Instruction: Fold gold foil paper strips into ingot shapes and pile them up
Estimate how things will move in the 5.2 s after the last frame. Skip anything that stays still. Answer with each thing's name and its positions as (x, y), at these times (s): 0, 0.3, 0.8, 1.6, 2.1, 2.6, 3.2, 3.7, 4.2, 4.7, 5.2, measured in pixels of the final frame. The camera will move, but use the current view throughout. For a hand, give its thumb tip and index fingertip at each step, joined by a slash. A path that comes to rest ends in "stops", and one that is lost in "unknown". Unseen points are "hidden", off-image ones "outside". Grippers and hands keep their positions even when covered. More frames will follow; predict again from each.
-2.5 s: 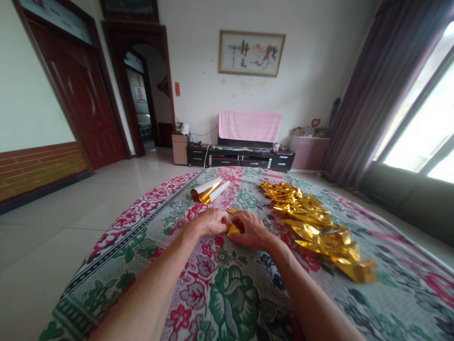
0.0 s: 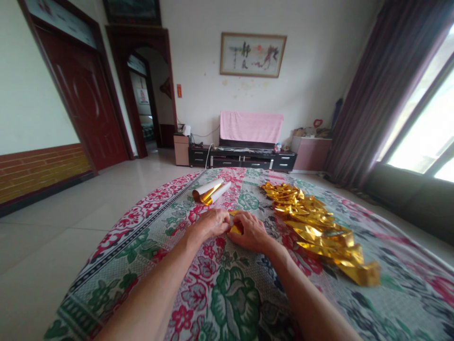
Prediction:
gold foil paper piece with white backing: (235, 224) (235, 225) (235, 225) (232, 224) (230, 223) (233, 222) (238, 223) (236, 221) (236, 222) (232, 223) (225, 227)
left hand: (228, 227)/(228, 227) (228, 230)/(228, 228) (226, 232)/(229, 229) (224, 224)/(225, 223) (218, 216)/(218, 218) (228, 227)/(229, 227) (236, 231)/(233, 232) (232, 232)/(229, 232) (226, 231)/(225, 227) (224, 222)/(223, 228) (224, 224)/(225, 222)
right hand: (231, 232)/(234, 226) (230, 233)/(234, 226) (229, 234)/(235, 227) (228, 233)/(234, 225) (228, 235)/(234, 224) (231, 227)/(233, 224) (241, 212)/(236, 212) (241, 214)/(236, 213) (251, 216)/(245, 213) (239, 218)/(233, 221) (232, 223)/(226, 227)

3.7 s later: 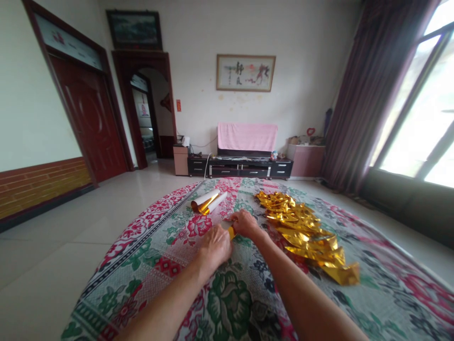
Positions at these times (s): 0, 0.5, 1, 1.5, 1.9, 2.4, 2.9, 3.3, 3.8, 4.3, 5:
gold foil paper piece with white backing: (231, 229) (231, 230) (227, 231) (221, 235) (223, 233) (230, 227) stops
left hand: (226, 239)/(224, 240) (222, 238)/(221, 235) (220, 230)/(219, 236) (220, 232)/(221, 230) (219, 230)/(222, 230) (222, 230)/(223, 232) (223, 237)/(223, 232) stops
right hand: (236, 222)/(232, 222) (245, 224)/(239, 221) (233, 226)/(228, 229) (227, 231)/(221, 235) (228, 239)/(221, 240) (238, 238)/(228, 242) (231, 241)/(225, 244) (228, 242)/(225, 247) (229, 236)/(227, 239) (230, 231)/(229, 234) (233, 241)/(228, 239)

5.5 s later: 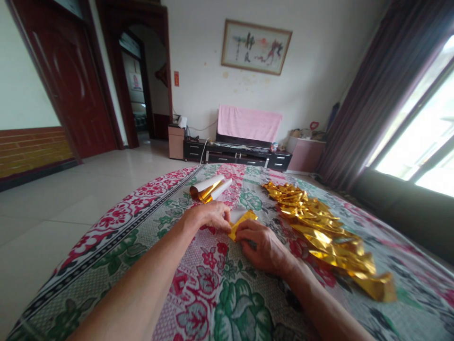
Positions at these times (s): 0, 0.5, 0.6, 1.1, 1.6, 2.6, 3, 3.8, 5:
right hand: (246, 242)/(234, 244) (245, 242)/(232, 242) (246, 242)/(232, 241) (245, 243)/(227, 238) (245, 243)/(228, 237) (245, 242)/(230, 239) (243, 239)/(236, 239) (243, 235)/(232, 233) (239, 238)/(233, 241)

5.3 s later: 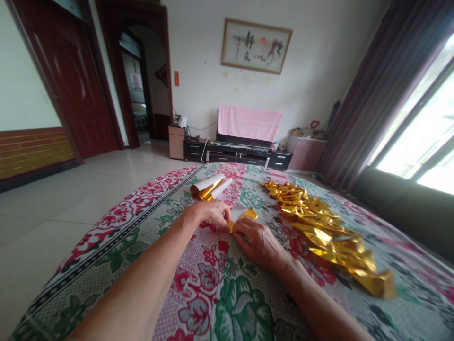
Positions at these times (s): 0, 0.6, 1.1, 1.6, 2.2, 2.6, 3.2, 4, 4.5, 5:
right hand: (237, 234)/(233, 238) (237, 225)/(235, 233) (237, 225)/(234, 231) (237, 225)/(233, 231) (237, 224)/(235, 231) (237, 224)/(235, 230) (239, 226)/(236, 230) (241, 224)/(241, 231) (240, 223)/(240, 231) (237, 223)/(236, 230)

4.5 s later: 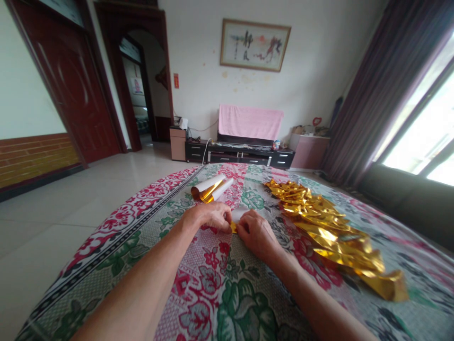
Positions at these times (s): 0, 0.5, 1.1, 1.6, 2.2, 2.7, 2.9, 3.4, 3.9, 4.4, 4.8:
gold foil paper piece with white backing: (237, 220) (237, 219) (237, 218) (238, 219) (239, 218) (242, 220) (242, 219) (243, 220) (244, 224) (246, 225) (249, 227)
right hand: (241, 224)/(242, 232) (239, 224)/(237, 231) (236, 227)/(234, 230) (242, 227)/(234, 229) (245, 226)/(236, 228) (257, 219)/(254, 207) (258, 220)/(256, 208) (258, 222)/(257, 211) (257, 221)/(253, 220) (260, 222)/(249, 223) (257, 228)/(249, 227)

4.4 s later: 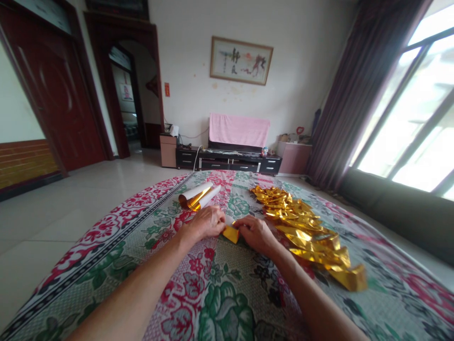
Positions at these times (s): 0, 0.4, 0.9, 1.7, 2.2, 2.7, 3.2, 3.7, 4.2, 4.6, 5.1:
gold foil paper piece with white backing: (231, 230) (233, 231) (235, 235) (236, 228) (235, 227) (234, 226) (232, 225) (234, 225) stops
left hand: (224, 225)/(222, 225) (227, 230)/(228, 226) (232, 240)/(230, 240) (228, 233)/(228, 237) (226, 235)/(230, 237) (224, 231)/(229, 235) (224, 232)/(231, 236) (227, 235)/(233, 238) (230, 235)/(234, 239) (232, 232)/(233, 237) (233, 231)/(234, 232)

